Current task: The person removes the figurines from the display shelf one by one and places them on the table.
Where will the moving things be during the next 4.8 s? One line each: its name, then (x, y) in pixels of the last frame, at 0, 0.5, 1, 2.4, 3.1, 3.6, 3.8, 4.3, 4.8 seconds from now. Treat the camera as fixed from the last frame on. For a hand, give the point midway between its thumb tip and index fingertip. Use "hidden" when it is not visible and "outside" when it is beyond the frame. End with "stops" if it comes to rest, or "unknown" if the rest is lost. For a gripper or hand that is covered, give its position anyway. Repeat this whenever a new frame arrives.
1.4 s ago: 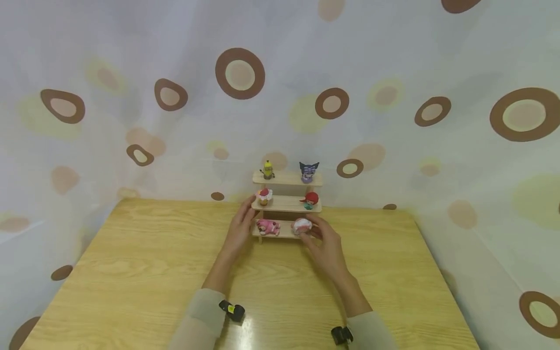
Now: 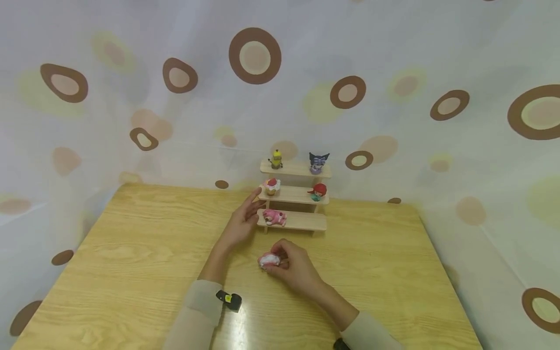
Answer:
pink bear figurine: (275, 217) (275, 217) (274, 217) (290, 238) (294, 262) (293, 265) stops
right hand: (275, 258) (285, 238) (280, 214) (292, 235) (295, 258) (295, 260) (302, 246) (335, 199) (329, 192)

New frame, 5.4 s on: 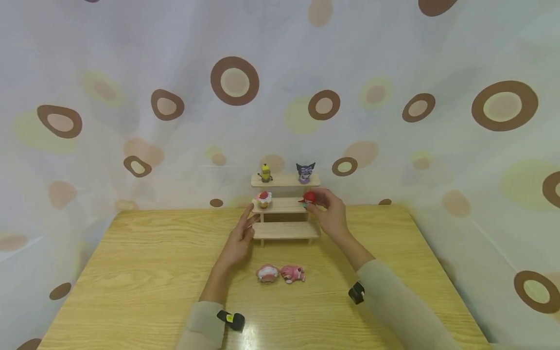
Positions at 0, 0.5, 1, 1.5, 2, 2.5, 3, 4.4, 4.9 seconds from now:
red-haired mermaid figurine: (309, 198) (314, 204) (316, 217) (321, 239) (320, 259) (321, 267) stops
right hand: (315, 197) (319, 201) (322, 215) (326, 236) (324, 255) (324, 263) (321, 252) (273, 195) (269, 198)

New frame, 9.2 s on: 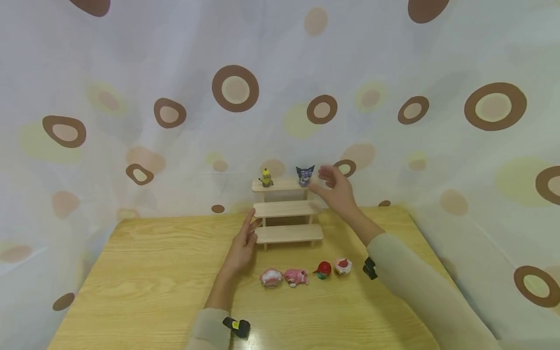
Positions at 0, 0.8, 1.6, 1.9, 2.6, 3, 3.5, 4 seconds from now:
purple and black Kuromi figurine: (304, 176) (304, 177) (324, 191) (333, 206) (356, 239) (362, 254) (361, 261) (362, 261)
right hand: (320, 176) (313, 175) (333, 188) (342, 204) (364, 236) (369, 250) (367, 259) (362, 234)

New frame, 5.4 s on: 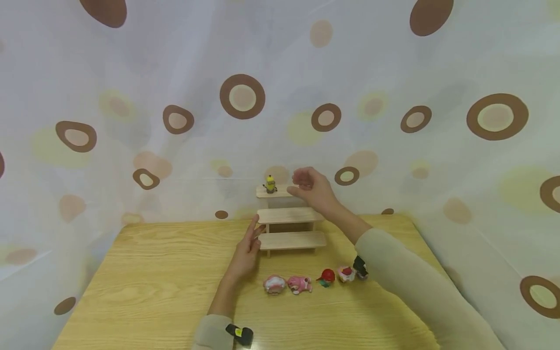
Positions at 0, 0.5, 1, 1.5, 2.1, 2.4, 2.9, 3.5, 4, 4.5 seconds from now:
yellow minion figurine: (270, 184) (270, 184) (270, 184) (270, 183) (273, 183) (282, 181) (311, 188) (348, 211) (374, 232) (389, 254)
right hand: (297, 181) (285, 179) (281, 180) (277, 181) (279, 182) (288, 179) (318, 185) (354, 209) (380, 227) (394, 247)

